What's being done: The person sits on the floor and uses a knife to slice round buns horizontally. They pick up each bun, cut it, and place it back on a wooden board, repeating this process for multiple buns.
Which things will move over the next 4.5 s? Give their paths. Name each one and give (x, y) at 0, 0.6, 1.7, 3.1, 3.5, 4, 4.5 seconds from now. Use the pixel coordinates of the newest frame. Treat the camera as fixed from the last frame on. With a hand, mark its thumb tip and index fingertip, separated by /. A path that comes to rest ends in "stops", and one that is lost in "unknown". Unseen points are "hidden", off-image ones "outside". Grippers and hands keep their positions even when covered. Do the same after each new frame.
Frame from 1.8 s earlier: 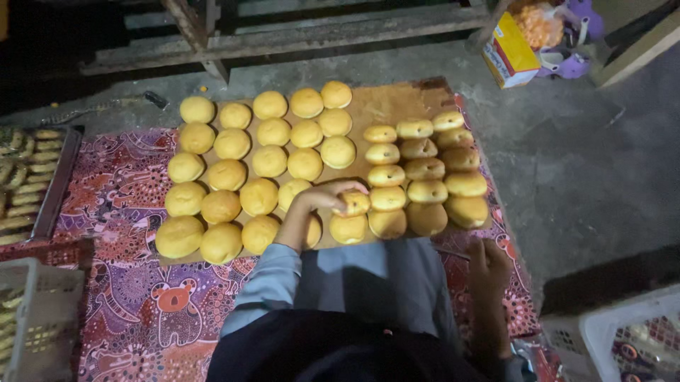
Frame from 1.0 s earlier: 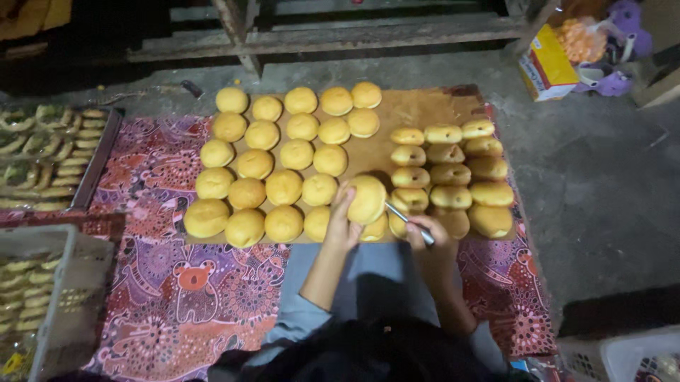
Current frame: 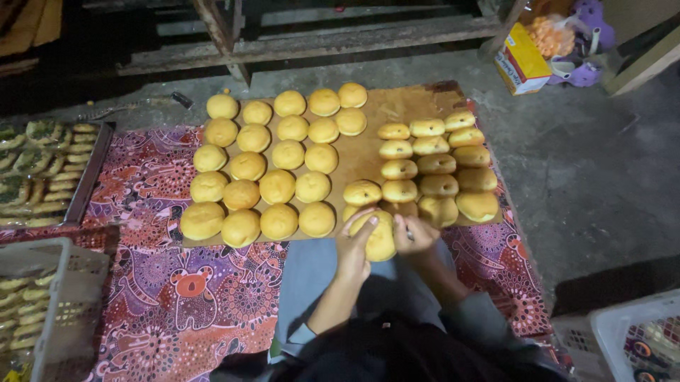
small metal knife: (408, 232) (398, 232) (489, 239) (394, 232) (392, 223) (388, 222) (397, 213)
round golden bun: (377, 236) (374, 239) (363, 169) stops
round golden bun: (351, 121) (351, 121) (361, 122) (366, 236) (367, 234) (370, 235) (376, 226)
left hand: (374, 219)/(374, 209) (373, 222)/(369, 213) (358, 110)/(348, 108) (370, 228)/(368, 210) (360, 223)/(359, 211) (360, 220)/(359, 211) (378, 213)/(371, 200)
right hand: (398, 217)/(401, 225) (387, 219)/(391, 228) (512, 228)/(502, 235) (390, 219)/(389, 224) (378, 215)/(380, 215) (372, 211)/(384, 222) (383, 203)/(385, 203)

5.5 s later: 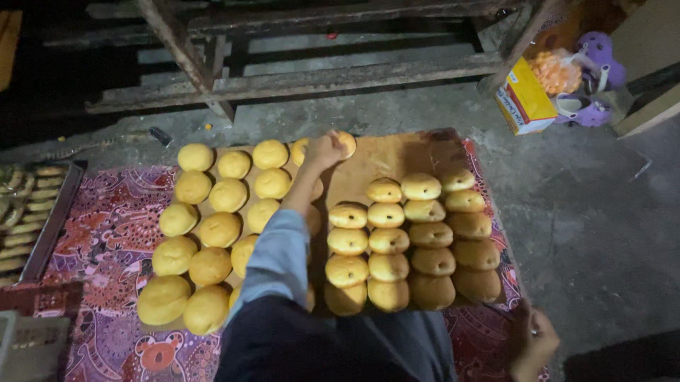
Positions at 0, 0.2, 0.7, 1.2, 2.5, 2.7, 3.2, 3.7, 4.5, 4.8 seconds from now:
small metal knife: (461, 300) (474, 299) (387, 252) (371, 287) (382, 269) (393, 259) (445, 261) (417, 283) (337, 332) (348, 321)
round golden bun: (341, 145) (345, 150) (341, 244) (339, 305) (359, 292) (363, 272) (352, 195) (341, 201) stops
round golden bun: (294, 299) (294, 299) (294, 299) (294, 299) (294, 299) (294, 299) (294, 299) (292, 300) (308, 318) (319, 334)
left hand: (344, 153)/(340, 144) (351, 151)/(331, 136) (330, 229)/(330, 216) (349, 282)/(351, 266) (352, 266)/(356, 251) (371, 292)/(369, 247) (348, 203)/(370, 187) (287, 290)/(255, 278) (306, 306)/(310, 287) (312, 311)/(321, 295)
right hand: (527, 303)/(516, 309) (499, 290)/(492, 300) (389, 258)/(391, 251) (366, 275)/(372, 280) (367, 255)/(373, 261) (385, 249)/(388, 253) (462, 244)/(461, 248) (441, 268)/(437, 278) (343, 324)/(349, 331) (340, 302)/(340, 312)

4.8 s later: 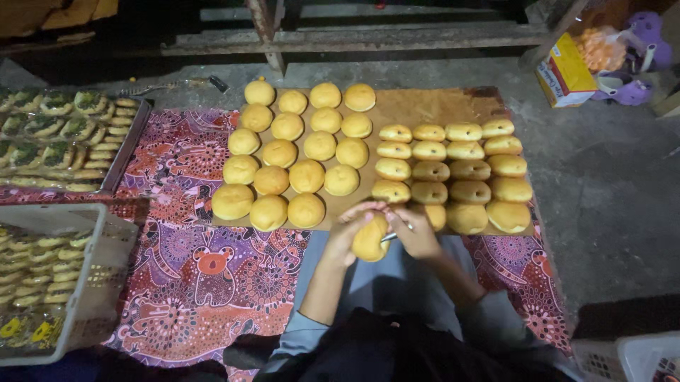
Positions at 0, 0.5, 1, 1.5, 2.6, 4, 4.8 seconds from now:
small metal knife: (394, 233) (394, 228) (383, 217) (460, 222) (398, 219) (403, 200) (496, 236)
round golden bun: (370, 238) (372, 236) (363, 222) (354, 212) hidden (351, 211) (351, 211)
round golden bun: (341, 179) (341, 179) (341, 179) (341, 179) (372, 210) (380, 212) (356, 187)
left hand: (368, 214)/(375, 204) (361, 213)/(369, 209) (369, 244)/(364, 208) (351, 219)/(359, 194) (378, 200)/(380, 187) (385, 203)/(378, 189) (354, 170)/(359, 157)
right hand: (389, 217)/(387, 225) (379, 218)/(383, 229) (386, 205)/(389, 203) (481, 206)/(478, 217) (395, 215)/(402, 216) (391, 192)/(399, 198) (512, 221)/(505, 232)

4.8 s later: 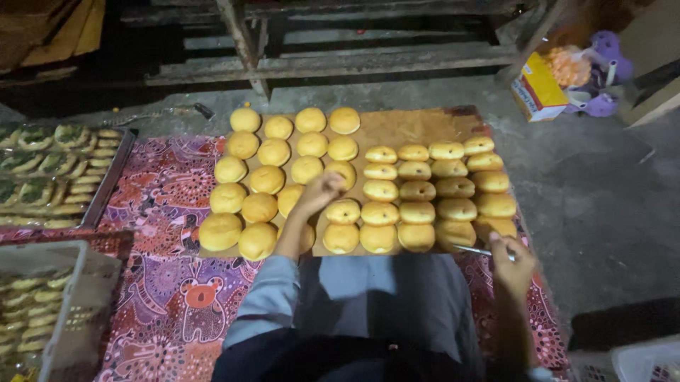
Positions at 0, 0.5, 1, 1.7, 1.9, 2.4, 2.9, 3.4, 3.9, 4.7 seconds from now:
small metal knife: (480, 251) (413, 218) (385, 233) (396, 232) (398, 233) (384, 229) (427, 236) (417, 229) (370, 206) (395, 224)
round golden bun: (340, 174) (347, 179) (357, 221) (375, 244) (376, 251) (369, 241) (343, 192) stops
round golden bun: (342, 147) (342, 147) (342, 147) (342, 147) (342, 147) (342, 147) (342, 147) (351, 144) (335, 200) (368, 227)
left hand: (339, 191)/(343, 177) (350, 180)/(336, 162) (358, 212)/(354, 194) (366, 226)/(370, 217) (372, 227)/(377, 221) (386, 264)/(371, 219) (338, 199)/(357, 187) (349, 153)/(340, 135) (315, 190)/(327, 180) (363, 211)/(363, 201)
right hand: (495, 236)/(489, 247) (417, 224)/(419, 216) (388, 226)/(391, 229) (387, 218)/(391, 223) (381, 228)/(379, 230) (373, 221)/(381, 227) (449, 218)/(445, 224) (436, 220)/(432, 227) (374, 210)/(376, 206) (383, 209)/(389, 213)

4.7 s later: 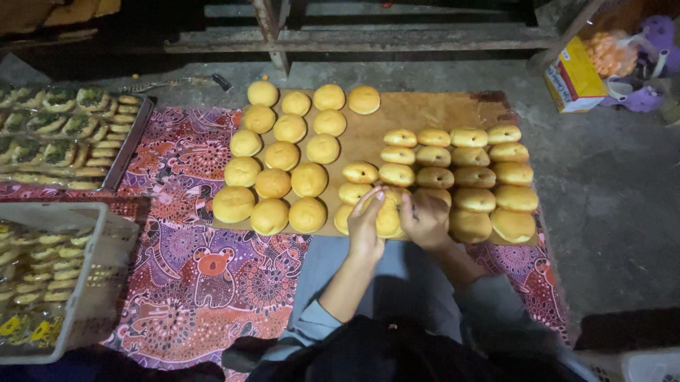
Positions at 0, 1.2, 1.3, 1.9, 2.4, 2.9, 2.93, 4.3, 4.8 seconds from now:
small metal knife: (412, 213) (471, 214) (479, 214) (454, 197) (412, 195) (421, 221) (419, 219) (443, 174) (475, 201)
round golden bun: (387, 213) (365, 155) stops
round golden bun: (363, 100) (363, 100) (363, 100) (383, 105) (378, 181) (397, 208) (398, 208) (374, 141) (367, 133)
left hand: (381, 197)/(382, 188) (359, 159)/(371, 148) (358, 152)/(368, 143) (389, 108)/(369, 86) (362, 170)/(363, 158) (407, 201)/(406, 180) (405, 199)/(405, 179) (371, 158)/(382, 129) (344, 134)/(347, 121)
right hand: (402, 197)/(407, 202) (501, 202)/(494, 206) (512, 205)/(502, 211) (472, 194)/(474, 191) (417, 197)/(423, 196) (416, 209)/(420, 213) (419, 207)/(421, 212) (465, 168)/(468, 168) (503, 187)/(494, 200)

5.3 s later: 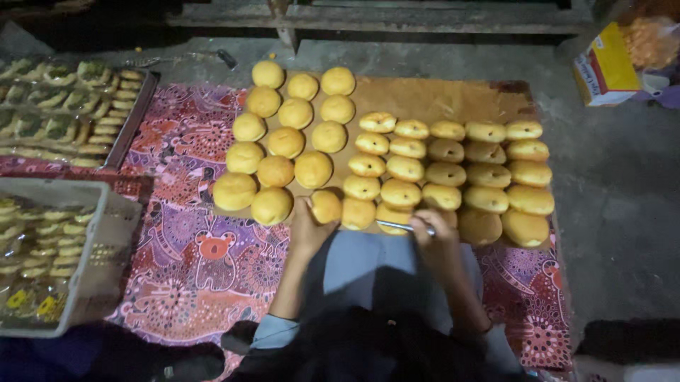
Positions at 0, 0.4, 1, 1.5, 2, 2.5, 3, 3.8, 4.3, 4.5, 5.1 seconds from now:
small metal knife: (404, 226) (367, 227) (393, 238) (379, 223) (383, 211) (425, 225) (387, 200) (405, 226) (399, 224) (397, 220) (393, 211)
round golden bun: (324, 207) (329, 224) (366, 255) (360, 240) (332, 211) (318, 205) stops
round golden bun: (312, 170) (312, 170) (312, 170) (312, 170) (312, 170) (317, 166) (338, 189) (375, 236) (372, 236) (376, 238) (323, 179)
left hand: (339, 218)/(312, 200) (308, 210)/(318, 199) (373, 230)/(378, 218) (352, 218)/(358, 209) (333, 232)/(339, 194) (317, 174)/(310, 151) (325, 177)/(329, 164) (383, 224)/(390, 209) (372, 214)/(377, 206) (372, 213)/(375, 205) (320, 194)/(335, 165)
right hand: (415, 222)/(415, 221) (374, 232)/(375, 226) (380, 223)/(385, 234) (369, 214)/(372, 221) (390, 196)/(395, 200) (438, 207)/(439, 211) (392, 205)/(392, 198) (399, 212)/(401, 217) (386, 212)/(391, 221) (384, 210)/(389, 217) (406, 193)/(408, 201)

